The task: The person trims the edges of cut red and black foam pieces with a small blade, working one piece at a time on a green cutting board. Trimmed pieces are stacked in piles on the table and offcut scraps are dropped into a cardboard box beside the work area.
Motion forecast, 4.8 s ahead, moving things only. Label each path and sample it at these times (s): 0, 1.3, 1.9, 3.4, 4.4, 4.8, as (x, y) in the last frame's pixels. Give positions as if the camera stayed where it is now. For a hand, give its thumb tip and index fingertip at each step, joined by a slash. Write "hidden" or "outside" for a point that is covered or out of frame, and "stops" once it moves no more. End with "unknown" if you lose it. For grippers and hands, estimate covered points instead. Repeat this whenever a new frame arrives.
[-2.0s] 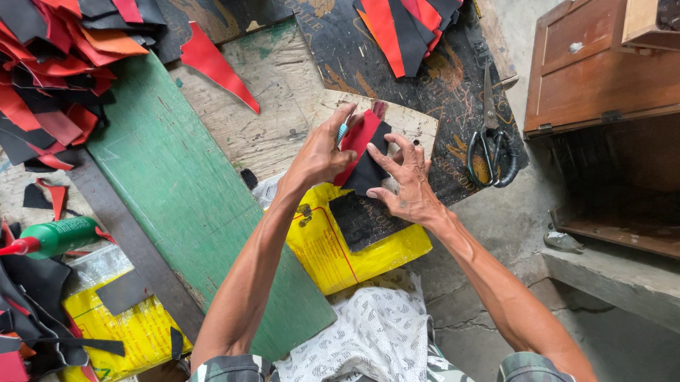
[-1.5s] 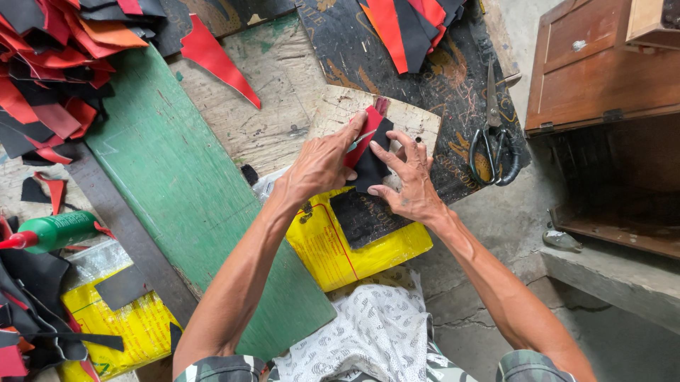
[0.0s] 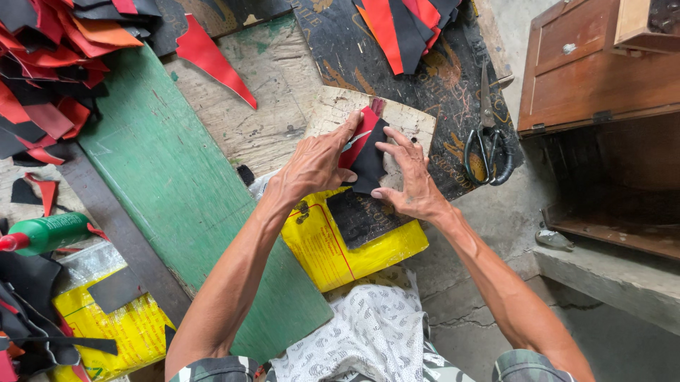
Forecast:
red and black foam piece: (364, 150) (361, 150) (356, 151) (147, 215) (124, 230) (128, 226)
light blue utility knife: (348, 145) (299, 141) (166, 374) (221, 378) outside outside
long dark metal ruler: (125, 236) (125, 236) (154, 267) (147, 333) (159, 317) (165, 314)
left hand: (349, 183)/(355, 109) (315, 154)/(304, 109) (189, 338)/(174, 342) (227, 360)/(240, 359) (240, 366)/outside (246, 364)/outside
right hand: (373, 199)/(377, 146) (374, 191)/(366, 141) (359, 181)/(366, 139) (139, 199)/(132, 190) (170, 256)/(142, 250) (175, 245)/(153, 249)

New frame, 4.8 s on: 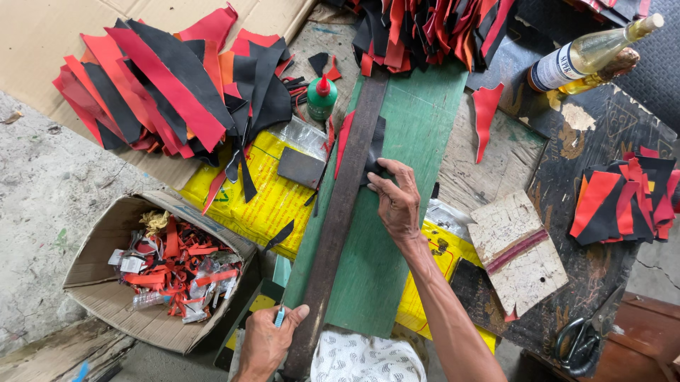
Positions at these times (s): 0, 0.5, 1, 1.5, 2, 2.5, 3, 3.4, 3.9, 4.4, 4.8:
red and black foam piece: (373, 146) (373, 148) (374, 146) (373, 146) (372, 146) (372, 145) (373, 144) (373, 141) (375, 129) (373, 151) (369, 145)
light blue utility knife: (279, 317) (280, 317) (281, 317) (278, 317) (275, 316) (275, 314) (276, 316) (276, 315) (276, 316) (264, 324) (222, 326)
long dark metal ruler: (337, 220) (338, 220) (336, 220) (336, 220) (334, 219) (334, 216) (335, 219) (333, 218) (333, 217) (331, 219) (316, 215)
left hand: (306, 308)/(288, 336) (307, 308)/(293, 334) (307, 308)/(296, 333) (306, 308)/(294, 334) (303, 307)/(293, 329) (303, 306)/(289, 330) (302, 308)/(297, 325) (302, 305)/(281, 337) (302, 305)/(279, 336) (290, 314)/(285, 334) (251, 322)/(256, 334)
right hand: (373, 185)/(369, 174) (373, 184)/(373, 174) (366, 182)/(374, 177) (370, 185)/(370, 176) (368, 187)/(369, 175) (368, 185)/(369, 175) (367, 186)/(368, 176) (362, 179)/(367, 169) (350, 177)/(360, 137) (368, 187)/(379, 139) (371, 186)/(366, 154)

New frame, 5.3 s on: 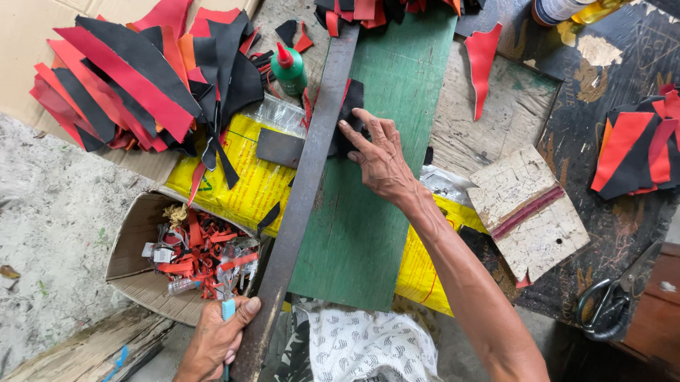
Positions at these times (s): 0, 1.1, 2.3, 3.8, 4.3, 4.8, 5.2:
red and black foam piece: (346, 117) (338, 114) (351, 112) (353, 106) (352, 105) (353, 100) (356, 85)
light blue utility knife: (228, 309) (174, 305) (276, 300) stops
long dark metal ruler: (301, 199) (276, 189) (325, 197) (332, 197) (329, 197) stops
left hand: (254, 302)/(260, 315) (197, 298)/(213, 299) (298, 287)/(282, 314) (304, 291)/(300, 309) (303, 289)/(297, 311) (303, 289)/(283, 319) (304, 291)/(292, 310)
right hand: (353, 158)/(341, 125) (349, 163)/(340, 127) (352, 156)/(346, 134) (357, 155)/(345, 136) (351, 156)/(344, 136) (341, 148)/(342, 107) (332, 148)/(339, 105)

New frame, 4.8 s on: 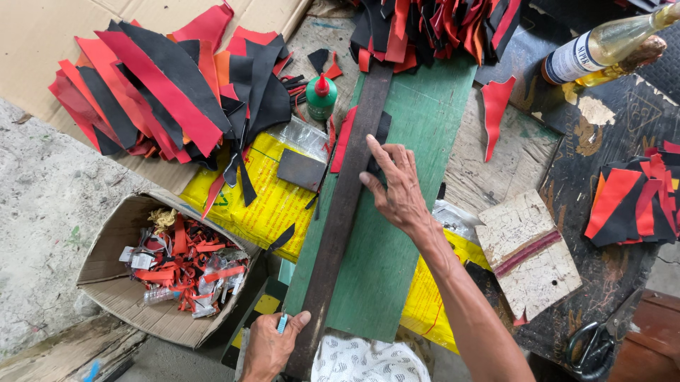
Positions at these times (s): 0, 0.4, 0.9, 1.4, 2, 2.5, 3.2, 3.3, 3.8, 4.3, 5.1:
red and black foam piece: (380, 133) (384, 119) (384, 119) hidden hidden hidden hidden hidden hidden hidden hidden
light blue utility knife: (282, 324) (280, 323) (249, 264) (355, 127) (357, 115) (355, 119) (341, 172) (338, 181) (334, 197) (354, 120) (356, 118)
left hand: (308, 314)/(285, 345) (309, 316)/(294, 335) (261, 274)/(258, 253) (358, 130)/(359, 123) (358, 114)/(356, 128) (355, 120)/(350, 131) (340, 178)/(338, 181) (336, 186)/(337, 181) (333, 202)/(332, 204) (354, 119)/(355, 122) (357, 119)/(352, 131)
right hand: (364, 177)/(370, 139) (354, 176)/(367, 136) (354, 176)/(368, 124) (366, 172)/(369, 110) stops

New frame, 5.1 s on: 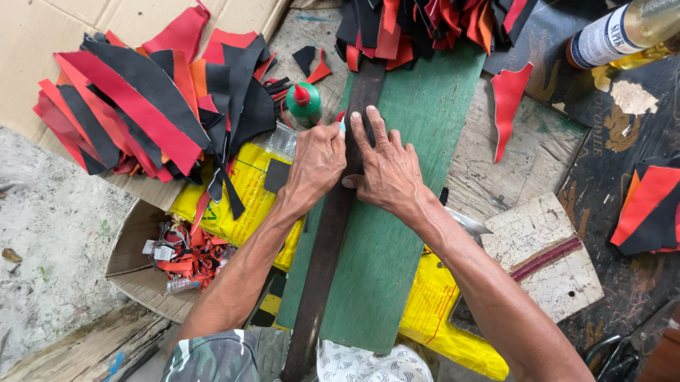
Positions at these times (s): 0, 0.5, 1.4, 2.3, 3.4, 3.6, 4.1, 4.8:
light blue utility knife: (342, 126) (337, 148) (305, 195) (342, 130) (344, 116) (349, 122) (336, 151) (335, 160)
left hand: (342, 128)/(339, 140) (336, 153)/(334, 160) (307, 209)/(307, 194) (342, 129)/(336, 144) (336, 134)/(334, 118) (341, 134)/(340, 120) (338, 160)/(341, 157) (337, 161)/(334, 170)

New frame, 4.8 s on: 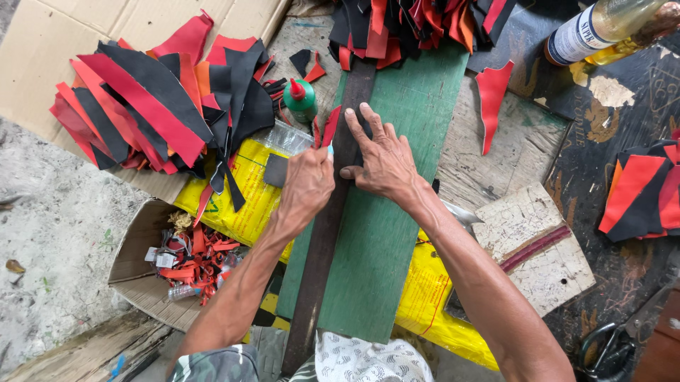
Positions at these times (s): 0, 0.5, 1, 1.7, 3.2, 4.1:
red and black foam piece: hidden hidden (356, 175) (360, 150) (354, 178) (351, 176)
light blue utility knife: (329, 151) (315, 205) (290, 219) (277, 328) (229, 311) (243, 313)
long dark metal ruler: (327, 218) (327, 218) (327, 218) (333, 218) (301, 229) (306, 224)
thin red foam strip: (330, 127) (330, 127) (316, 162) (280, 47) stops
left hand: (331, 151)/(329, 161) (315, 211)/(315, 212) (293, 225)/(292, 213) (299, 342)/(279, 341) (248, 318)/(253, 308) (261, 318)/(266, 313)
right hand: (345, 179)/(349, 110) (345, 168)/(346, 109) (347, 151)/(348, 144) (361, 186)/(359, 176) (374, 192)/(378, 165) (352, 200)/(350, 148)

